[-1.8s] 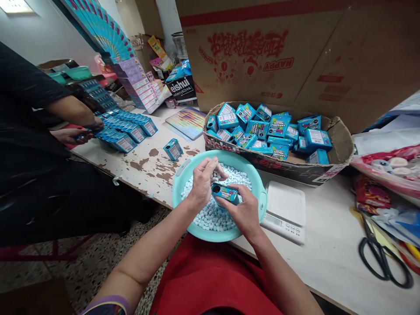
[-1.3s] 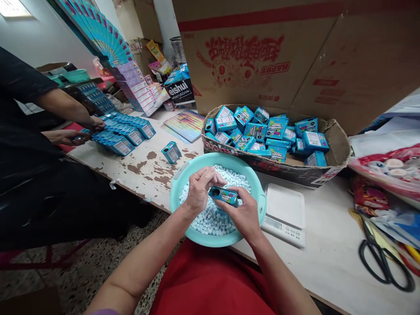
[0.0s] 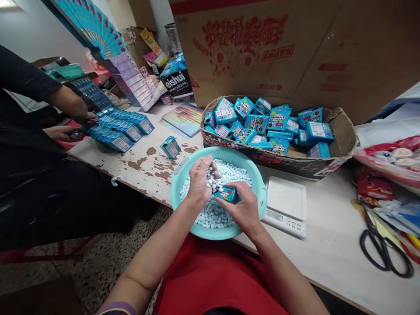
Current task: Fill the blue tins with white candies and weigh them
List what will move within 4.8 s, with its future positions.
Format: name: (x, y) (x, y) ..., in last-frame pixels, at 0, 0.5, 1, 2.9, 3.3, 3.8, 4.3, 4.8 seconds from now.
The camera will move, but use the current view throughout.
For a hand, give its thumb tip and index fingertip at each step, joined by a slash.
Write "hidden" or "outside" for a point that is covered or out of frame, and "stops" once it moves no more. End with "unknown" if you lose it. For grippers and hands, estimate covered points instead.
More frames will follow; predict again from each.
blue candy tin: (225, 193) (226, 193) (228, 191) (294, 187) (303, 179) (229, 192) (291, 184) (298, 193)
left hand: (211, 156)/(210, 165) (206, 156)/(213, 170) (191, 155)/(198, 171) (204, 165)/(208, 172) (207, 163)/(207, 173) (209, 150)/(209, 168) (214, 189)/(211, 187) (211, 199)/(210, 195)
right hand: (219, 195)/(227, 186) (218, 196)/(226, 186) (222, 195)/(231, 185) (324, 202)/(336, 196) (295, 186)/(310, 178) (227, 197)/(231, 185) (289, 192)/(303, 184) (303, 198)/(316, 191)

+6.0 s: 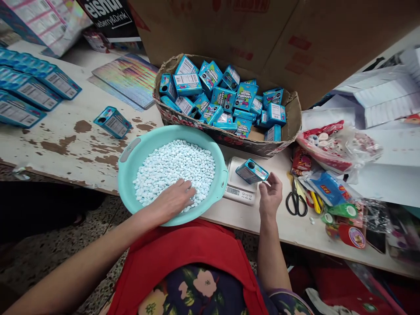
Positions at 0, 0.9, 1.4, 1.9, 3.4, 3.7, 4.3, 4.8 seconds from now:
blue candy tin: (253, 171) (190, 180) (189, 181) (258, 167) (252, 170) (251, 173) (253, 170) (189, 182)
left hand: (192, 199)/(194, 196) (156, 145)/(158, 156) (152, 139)/(157, 161) (172, 185)/(172, 176) unknown
right hand: (261, 181)/(270, 173) (192, 189)/(196, 178) (187, 188)/(191, 178) (253, 175)/(261, 170) (277, 182)/(272, 179) (271, 180)/(266, 176) (253, 174)/(264, 169) (188, 189)/(190, 177)

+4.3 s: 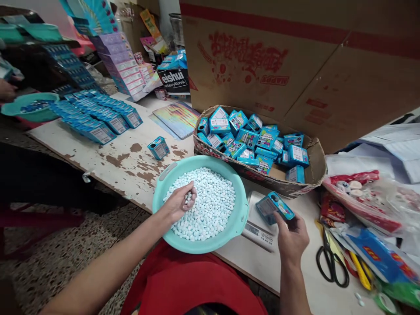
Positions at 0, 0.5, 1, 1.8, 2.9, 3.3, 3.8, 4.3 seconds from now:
blue candy tin: (275, 208) (213, 209) (231, 210) (275, 210) (276, 212) (276, 210) (234, 207) (211, 212)
left hand: (194, 181)/(194, 191) (200, 168)/(202, 186) (190, 178)/(195, 189) (199, 226)/(200, 221) (205, 228)/(206, 227) (198, 225)/(195, 232) (211, 204)/(214, 202) (206, 216)/(210, 199)
right hand: (276, 213)/(287, 209) (212, 216)/(216, 205) (233, 219)/(241, 208) (302, 229)/(306, 223) (292, 231)/(292, 223) (272, 215)/(280, 216) (235, 219)/(241, 208) (214, 219)/(219, 205)

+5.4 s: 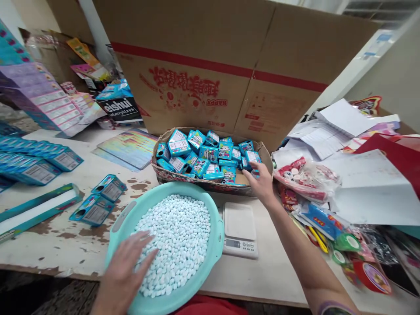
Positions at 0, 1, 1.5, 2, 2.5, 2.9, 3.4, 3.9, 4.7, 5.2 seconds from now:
blue candy tin: (253, 161) (259, 192) (234, 201) (248, 217) (246, 219) (201, 224) (192, 225) (188, 235) stops
right hand: (244, 170)/(248, 162) (272, 196)/(270, 185) (231, 226)/(239, 202) (252, 228)/(257, 226) (250, 228)/(253, 223) (202, 232)/(207, 220) (186, 239)/(195, 224) (183, 244)/(190, 229) stops

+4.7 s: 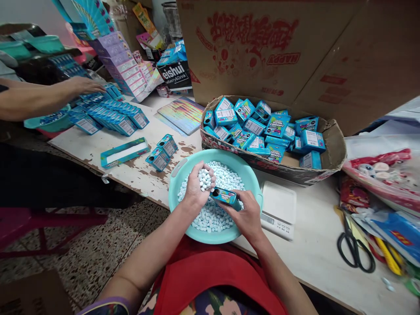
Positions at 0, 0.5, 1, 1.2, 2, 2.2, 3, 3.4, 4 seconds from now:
blue candy tin: (225, 198) (225, 198) (226, 199) (226, 198) (230, 199) (229, 198) (239, 195) (234, 194) (228, 199)
left hand: (205, 162)/(206, 169) (206, 162)/(206, 169) (212, 163)/(211, 171) (215, 164)/(214, 173) (224, 166)/(222, 175) (225, 166)/(223, 176) (221, 216)/(217, 209) (208, 168)/(206, 176) (220, 163)/(216, 171)
right hand: (223, 202)/(229, 193) (223, 202)/(229, 193) (222, 202)/(228, 193) (224, 202)/(230, 193) (225, 202)/(232, 193) (225, 203)/(231, 194) (235, 197)/(246, 189) (230, 199)/(240, 190) (226, 204)/(233, 195)

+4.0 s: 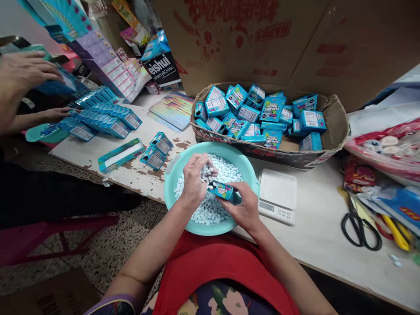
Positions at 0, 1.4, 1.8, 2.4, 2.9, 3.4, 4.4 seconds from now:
blue candy tin: (222, 191) (225, 192) (224, 189) (227, 187) (231, 184) (286, 181) (282, 182)
left hand: (207, 154)/(206, 163) (212, 158)/(215, 173) (210, 163)/(209, 171) (206, 174)/(205, 178) (208, 193)/(209, 190) (218, 211)/(214, 203) (215, 204)/(213, 203)
right hand: (220, 195)/(226, 186) (220, 196)/(225, 186) (221, 195)/(229, 184) (223, 194)/(231, 182) (236, 190)/(246, 177) (284, 183)/(300, 180) (329, 209)/(331, 209)

